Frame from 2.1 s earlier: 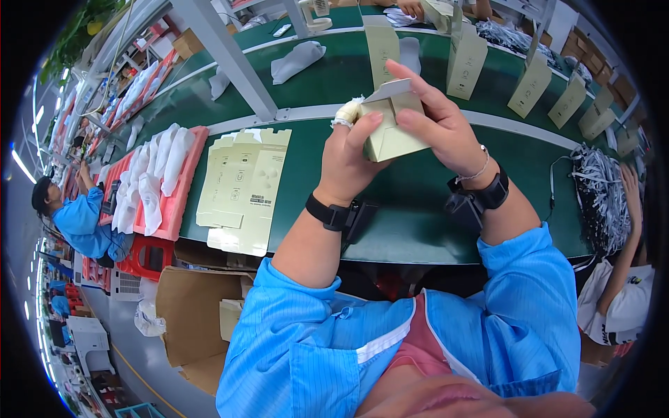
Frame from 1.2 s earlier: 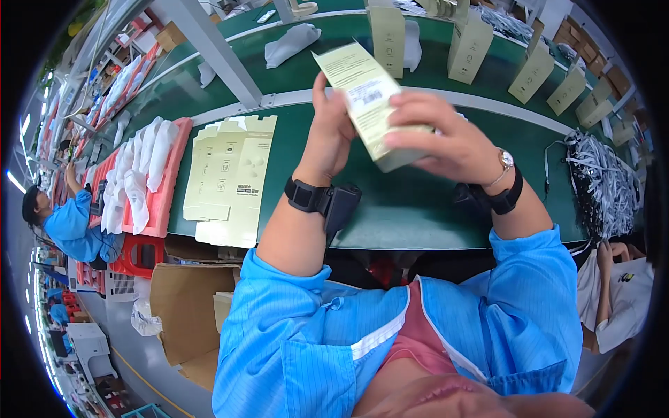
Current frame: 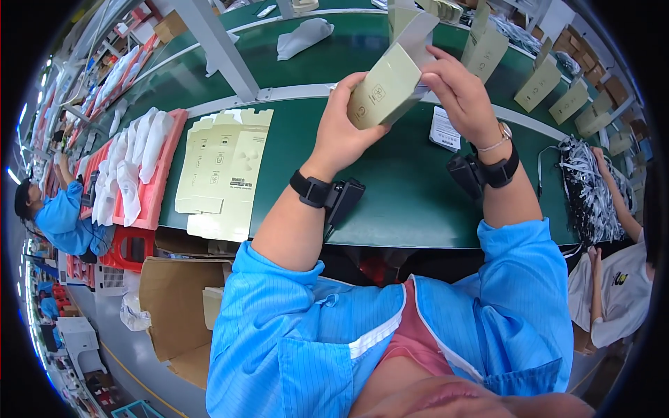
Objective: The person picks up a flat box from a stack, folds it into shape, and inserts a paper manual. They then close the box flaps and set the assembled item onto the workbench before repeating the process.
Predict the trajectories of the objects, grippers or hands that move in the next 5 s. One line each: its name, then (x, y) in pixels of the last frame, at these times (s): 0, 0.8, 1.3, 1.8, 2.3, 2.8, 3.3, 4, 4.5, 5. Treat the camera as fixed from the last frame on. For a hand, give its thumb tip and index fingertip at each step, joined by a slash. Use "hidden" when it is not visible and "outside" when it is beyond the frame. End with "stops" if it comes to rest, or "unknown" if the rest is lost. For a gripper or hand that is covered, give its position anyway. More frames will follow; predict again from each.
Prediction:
pale yellow carton: (386, 87) (366, 36) (381, 33) stops
pale yellow carton: (209, 167) (209, 167) (209, 167) (203, 161) (262, 105) (378, 95) (365, 74) (376, 92) (369, 95) (379, 100)
left hand: (388, 127)/(364, 76) (358, 103)/(357, 90) (341, 102)/(334, 90) (269, 153)/(235, 120) (273, 131)/(236, 77) (377, 109)/(400, 82) (370, 117)/(373, 87) (365, 127)/(374, 92) (369, 127)/(347, 81) (369, 129)/(355, 86)
right hand: (426, 79)/(417, 68) (368, 20)/(373, 8) (367, 127)/(363, 113) (373, 156)/(365, 148) (374, 155)/(366, 147) (451, 112)/(435, 63) (404, 76)/(401, 29) (381, 85)/(373, 35) (390, 88)/(368, 58) (385, 98)/(369, 67)

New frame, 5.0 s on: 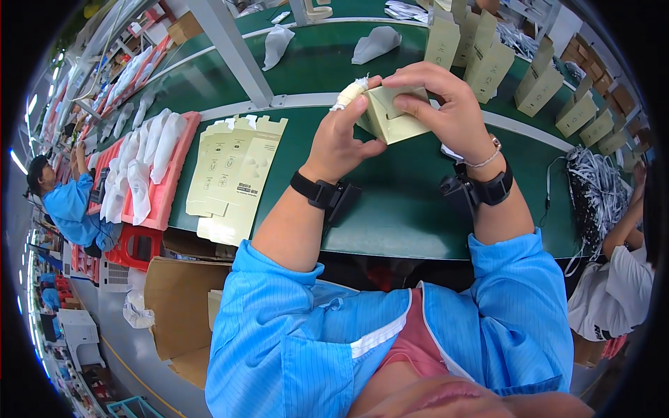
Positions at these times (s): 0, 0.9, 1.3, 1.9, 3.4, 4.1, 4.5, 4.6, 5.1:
pale yellow carton: (396, 113) (421, 120) (421, 120) (421, 120) (390, 96) (386, 92) (432, 53) (455, 59) (459, 61)
white paper manual: (451, 153) (451, 153) (453, 139) (466, 81) (422, 75) hidden hidden hidden hidden
left hand: (384, 141)/(373, 98) (377, 119)/(360, 93) (385, 134)/(378, 114) (390, 136)/(382, 118) (388, 136)/(365, 76) (388, 132)/(360, 77) (378, 117)/(351, 77) (378, 120)/(358, 83) (381, 131)/(375, 104)
right hand: (402, 110)/(387, 80) (448, 144)/(444, 123) (454, 162)/(459, 146) (485, 85)/(480, 86) (423, 74)/(416, 64) (408, 89)/(407, 72) (459, 52)/(463, 47) (470, 55)/(475, 52) (468, 61)/(479, 47)

